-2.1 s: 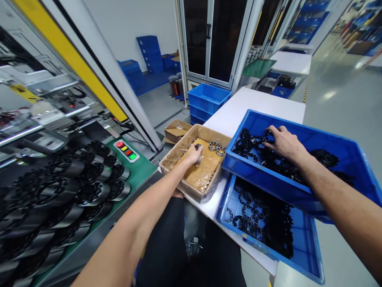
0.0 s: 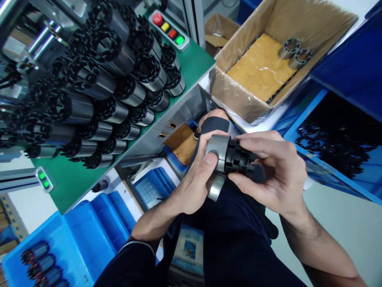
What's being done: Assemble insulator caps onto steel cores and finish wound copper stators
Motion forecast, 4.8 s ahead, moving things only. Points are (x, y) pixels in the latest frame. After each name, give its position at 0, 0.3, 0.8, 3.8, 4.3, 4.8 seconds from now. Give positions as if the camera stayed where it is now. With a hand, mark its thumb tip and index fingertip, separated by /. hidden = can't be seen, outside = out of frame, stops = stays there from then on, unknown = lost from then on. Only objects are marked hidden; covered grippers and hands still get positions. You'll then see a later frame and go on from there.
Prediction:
slotted steel core: (218, 152) (220, 155) (208, 143) (194, 150) hidden hidden
slotted steel core: (216, 186) (217, 186) (217, 176) (218, 183) hidden hidden
black plastic insulator cap: (236, 157) (238, 157) (223, 144) hidden hidden hidden
black plastic insulator cap: (255, 171) (256, 171) (256, 159) hidden hidden hidden
left hand: (212, 149)/(228, 138) (218, 158)/(230, 140) (199, 136)/(228, 138) (208, 148)/(192, 130) unknown
right hand: (226, 175)/(242, 144) (228, 173)/(244, 146) (233, 182)/(265, 134) (209, 187)/(214, 164) (305, 135)/(300, 132) (302, 135)/(308, 124)

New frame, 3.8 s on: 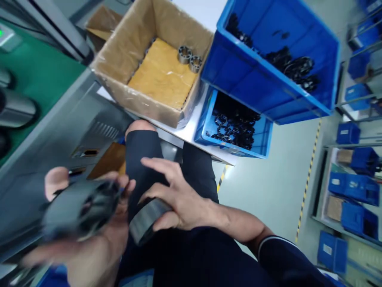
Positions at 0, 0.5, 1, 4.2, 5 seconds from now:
slotted steel core: (81, 209) hidden hidden (108, 199) (58, 225)
slotted steel core: (148, 221) hidden hidden (127, 230) (99, 241)
black plastic insulator cap: hidden hidden hidden (127, 194) (79, 215)
black plastic insulator cap: hidden hidden hidden (175, 171) (135, 219)
right hand: (134, 237)/(137, 199) (215, 130)/(213, 129) (219, 128)/(219, 118) (172, 197)/(172, 176) (144, 248)/(129, 207)

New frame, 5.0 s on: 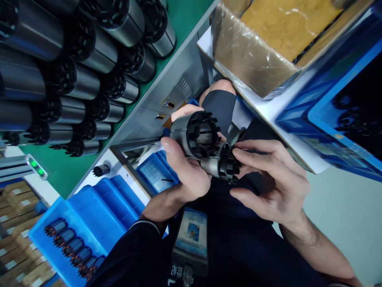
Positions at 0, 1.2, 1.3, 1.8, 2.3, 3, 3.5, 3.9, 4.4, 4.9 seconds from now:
slotted steel core: (191, 134) (180, 139) (182, 136) (193, 129) (196, 133) outside hidden hidden outside outside
slotted steel core: (213, 163) (202, 162) (202, 162) (201, 155) (209, 163) outside hidden hidden hidden hidden
black plastic insulator cap: (204, 134) (195, 140) (197, 137) (201, 125) (209, 132) outside outside hidden outside outside
black plastic insulator cap: (230, 163) (218, 162) (218, 161) (214, 153) (224, 160) outside hidden hidden hidden hidden
left hand: (158, 123)/(204, 119) (143, 133)/(194, 121) (157, 128)/(195, 119) (176, 115)/(211, 131) (174, 122)/(208, 130) outside/(70, 286) unknown
right hand: (226, 191)/(236, 149) (219, 179)/(225, 149) (218, 177)/(222, 146) (220, 171)/(215, 145) (222, 162)/(222, 148) (165, 286)/outside unknown

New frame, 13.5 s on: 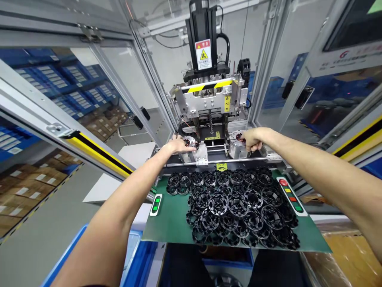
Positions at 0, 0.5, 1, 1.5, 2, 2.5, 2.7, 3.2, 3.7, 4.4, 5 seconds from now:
copper-wound stator: hidden (162, 114) (169, 208) (165, 207) (165, 203) stops
copper-wound stator: (241, 138) (242, 138) (212, 142) (175, 206) (177, 201) stops
steel core with black caps: hidden hidden hidden hidden (200, 231) (215, 211) (206, 219) outside (194, 278) (173, 237) (169, 238)
steel core with black caps: hidden hidden hidden hidden (218, 234) (247, 208) (241, 206) (231, 262) (222, 251) (247, 125) (244, 130)
right hand: (238, 147)/(240, 144) (236, 144)/(238, 141) (204, 155)/(213, 148) (175, 224)/(175, 213) (222, 203)/(221, 190) (241, 219)/(239, 210) (240, 221)/(245, 207) (222, 284)/(226, 235) (223, 273)/(216, 228) (240, 134)/(242, 122) (244, 138)/(241, 131)

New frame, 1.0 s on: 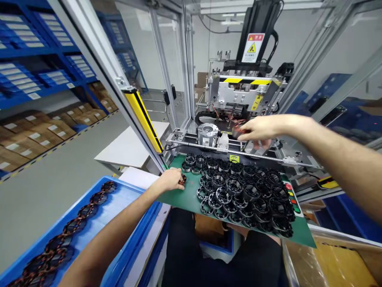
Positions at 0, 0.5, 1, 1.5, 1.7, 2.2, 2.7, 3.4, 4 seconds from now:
copper-wound stator: (239, 132) (187, 179) (190, 176) stops
steel core with black caps: hidden hidden (220, 196) (232, 186) (231, 186) (242, 223) (233, 213) (202, 193) (194, 195)
steel core with black caps: hidden hidden (237, 201) (257, 192) (258, 186) (260, 211) (252, 204) (271, 125) (266, 130)
left hand: (185, 186)/(181, 182) (182, 186)/(178, 179) (184, 185)/(173, 175) (236, 193)/(234, 188) (232, 187)/(224, 189) (247, 248)/(224, 231) (225, 222)/(224, 210) (200, 193)/(195, 191) (194, 195)/(189, 195)
right hand: (232, 140)/(239, 137) (187, 192)/(187, 184) (249, 177)/(244, 170) (251, 199)/(250, 193) (257, 195)/(260, 189) (263, 214)/(254, 196) (260, 211)/(243, 192) (262, 132)/(267, 121) (264, 137)/(263, 129)

